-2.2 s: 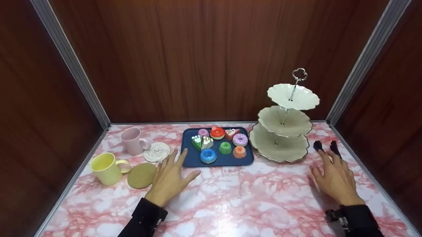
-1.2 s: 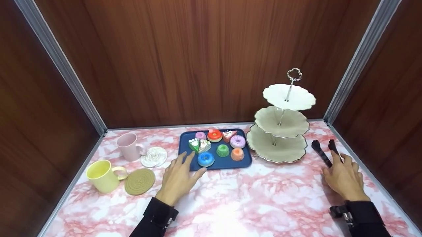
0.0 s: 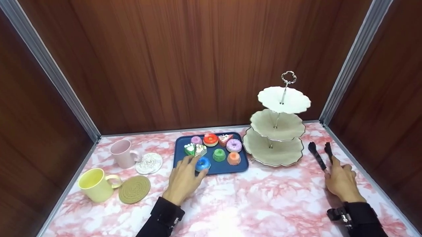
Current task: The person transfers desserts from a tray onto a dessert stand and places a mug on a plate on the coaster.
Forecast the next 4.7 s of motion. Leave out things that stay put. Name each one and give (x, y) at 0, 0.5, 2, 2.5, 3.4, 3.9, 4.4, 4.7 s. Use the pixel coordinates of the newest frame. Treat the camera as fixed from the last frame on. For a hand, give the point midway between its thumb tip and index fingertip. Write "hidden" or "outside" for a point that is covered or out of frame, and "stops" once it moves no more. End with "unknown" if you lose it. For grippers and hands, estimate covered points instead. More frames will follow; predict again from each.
black tongs: (325, 158) (323, 158) (303, 154) (295, 155) (278, 161) (262, 164) (244, 166) (235, 167)
left hand: (207, 159) (202, 159) (184, 157) (180, 159) (180, 163) stops
right hand: (332, 161) (332, 163) (312, 155) (306, 158) (290, 163) (276, 167) (255, 167) (247, 168)

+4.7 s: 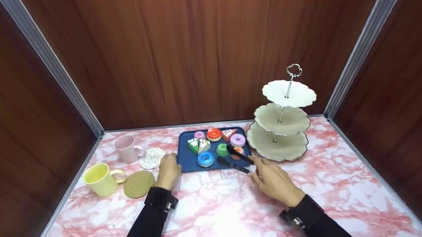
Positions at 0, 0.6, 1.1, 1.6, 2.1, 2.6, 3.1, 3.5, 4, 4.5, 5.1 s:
black tongs: (240, 162) (229, 163) (225, 164) (223, 166) (222, 168) (222, 169) (224, 168) (229, 164) (242, 156) (257, 147) (270, 144)
blue donut: (206, 159) (206, 159) (206, 159) (206, 159) (206, 159) (206, 164) (208, 163) (212, 158) (224, 149) (241, 138) (256, 134)
right hand: (252, 163) (242, 164) (238, 165) (237, 168) (235, 169) (235, 172) (239, 169) (245, 166) (256, 161) (269, 151) (282, 150)

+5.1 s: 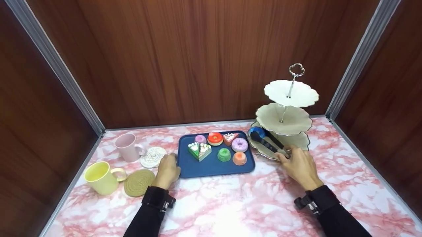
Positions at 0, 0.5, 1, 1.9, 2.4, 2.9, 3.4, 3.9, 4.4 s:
black tongs: (271, 144) (274, 142) (275, 141) (270, 141) (263, 144) (259, 146) (257, 148) (253, 149) (252, 149)
blue donut: (257, 134) (262, 132) (264, 133) (269, 135) stops
right hand: (284, 150) (287, 148) (288, 147) (284, 146) (278, 148) (274, 150) (271, 151) (268, 153) (264, 156)

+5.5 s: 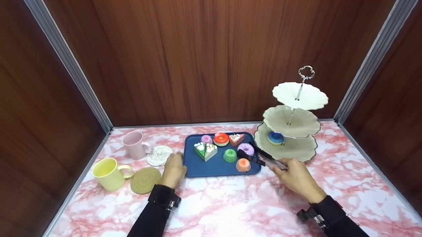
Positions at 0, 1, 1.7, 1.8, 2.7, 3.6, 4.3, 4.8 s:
black tongs: (260, 157) (266, 156) (285, 153) (287, 153) (304, 154) (307, 146) stops
large lilac donut: (246, 149) (249, 146) (267, 141) (269, 141) (290, 144) (294, 140) stops
right hand: (275, 165) (283, 164) (299, 163) (301, 163) (318, 164) (319, 153) (321, 152) (325, 157)

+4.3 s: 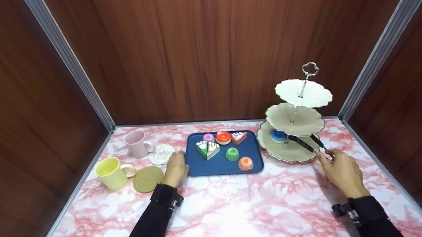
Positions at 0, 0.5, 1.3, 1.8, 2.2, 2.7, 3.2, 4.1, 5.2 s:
black tongs: (311, 144) (313, 147) (301, 150) (292, 150) (280, 153) (270, 155) (255, 154) (234, 153) (228, 154)
right hand: (325, 150) (329, 155) (321, 161) (311, 161) (301, 163) (291, 164) (276, 164) (252, 158) (245, 158)

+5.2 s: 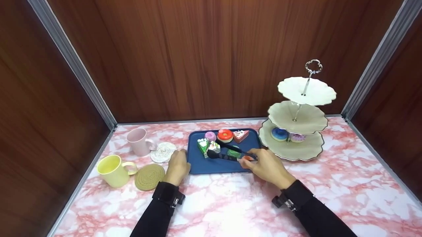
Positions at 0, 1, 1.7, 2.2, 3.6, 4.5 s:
black tongs: (230, 152) (239, 141) (241, 140) (243, 139) (236, 141) (238, 142)
right hand: (247, 156) (255, 147) (257, 148) (258, 147) (250, 147) (254, 151)

